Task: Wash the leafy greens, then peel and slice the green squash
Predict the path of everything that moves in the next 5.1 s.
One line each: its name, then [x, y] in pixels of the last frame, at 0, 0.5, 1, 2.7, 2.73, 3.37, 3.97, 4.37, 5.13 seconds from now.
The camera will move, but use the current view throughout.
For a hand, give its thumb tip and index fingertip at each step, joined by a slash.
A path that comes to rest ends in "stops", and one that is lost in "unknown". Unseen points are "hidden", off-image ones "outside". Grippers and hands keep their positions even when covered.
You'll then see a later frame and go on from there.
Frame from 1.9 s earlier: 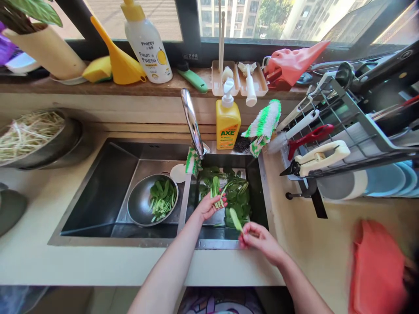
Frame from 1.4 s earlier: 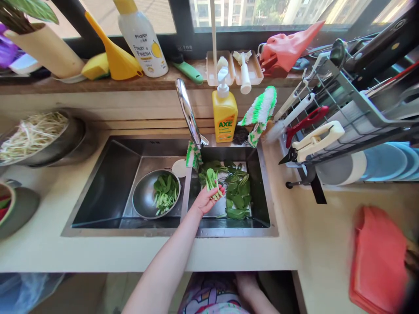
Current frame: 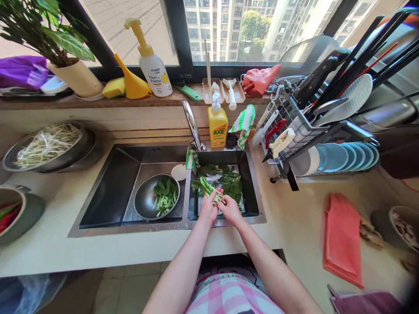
bunch of leafy greens: [210, 190] [207, 189] [197, 186] [164, 192] [164, 192] hidden hidden hidden hidden
left hand: [218, 189]/[216, 188] [214, 186]/[213, 188] [205, 186]/[204, 186] [167, 195]/[160, 191] [166, 194]/[160, 190] [224, 213]/[222, 209] [220, 184]/[220, 188] [219, 184]/[217, 187] [218, 186]/[216, 186]
right hand: [219, 202]/[220, 203] [219, 201]/[216, 199] [213, 201]/[212, 205] [225, 269]/[219, 268] [226, 272]/[221, 272] [228, 181]/[231, 180] [218, 187]/[218, 191] unknown

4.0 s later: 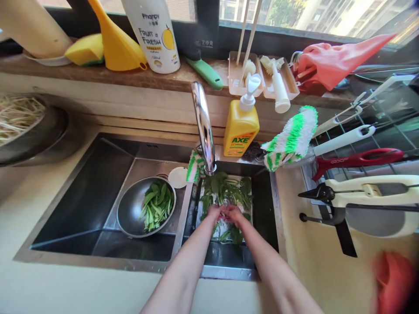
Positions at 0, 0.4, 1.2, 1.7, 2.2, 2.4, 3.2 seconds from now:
left hand: [226, 201]/[224, 206] [224, 201]/[222, 204] [222, 206]/[220, 205] [225, 213]/[222, 212] [226, 218]/[225, 213] [225, 213]/[225, 209] [218, 199]/[219, 200]

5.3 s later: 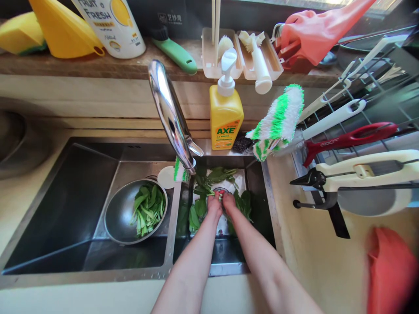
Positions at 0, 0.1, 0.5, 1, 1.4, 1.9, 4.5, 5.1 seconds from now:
bunch of leafy greens: [206, 187] [206, 187] [208, 190] [213, 193] [212, 214] [203, 229] [207, 186] [204, 188]
left hand: [219, 191]/[218, 192] [218, 192]/[216, 192] [219, 196]/[218, 196] [223, 199]/[222, 200] [226, 232]/[224, 225] [215, 245]/[214, 235] [219, 193]/[217, 196] [218, 192]/[217, 195]

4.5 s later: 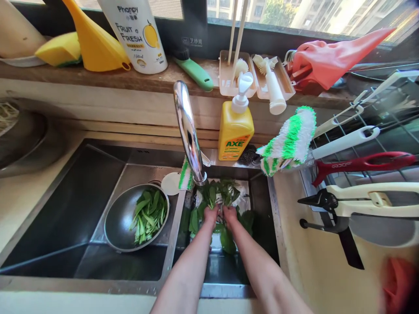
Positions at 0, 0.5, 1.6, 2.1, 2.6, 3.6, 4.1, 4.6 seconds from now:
bunch of leafy greens: [210, 195] [207, 196] [212, 201] [208, 196] [212, 219] [119, 214] [145, 223] hidden
left hand: [221, 203]/[220, 206] [221, 203]/[219, 205] [225, 205]/[224, 207] [220, 204]/[220, 206] [225, 221]/[223, 222] [134, 220]/[130, 220] [149, 217]/[148, 205] [222, 269]/[226, 264]
right hand: [221, 203]/[220, 206] [218, 205]/[218, 207] [220, 214]/[221, 212] unknown

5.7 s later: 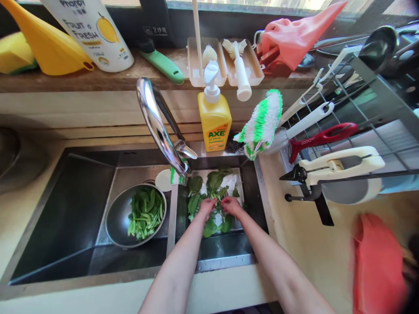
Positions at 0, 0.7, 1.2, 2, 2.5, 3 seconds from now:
bunch of leafy greens: [200, 200] [207, 190] [204, 193] [203, 192] [200, 194] hidden
small green leaf: hidden hidden hidden hidden [232, 223] outside
right hand: [221, 198]/[222, 202] [220, 197]/[221, 199] [226, 195]/[226, 196] [218, 198]/[217, 198] [225, 208]/[228, 209] outside

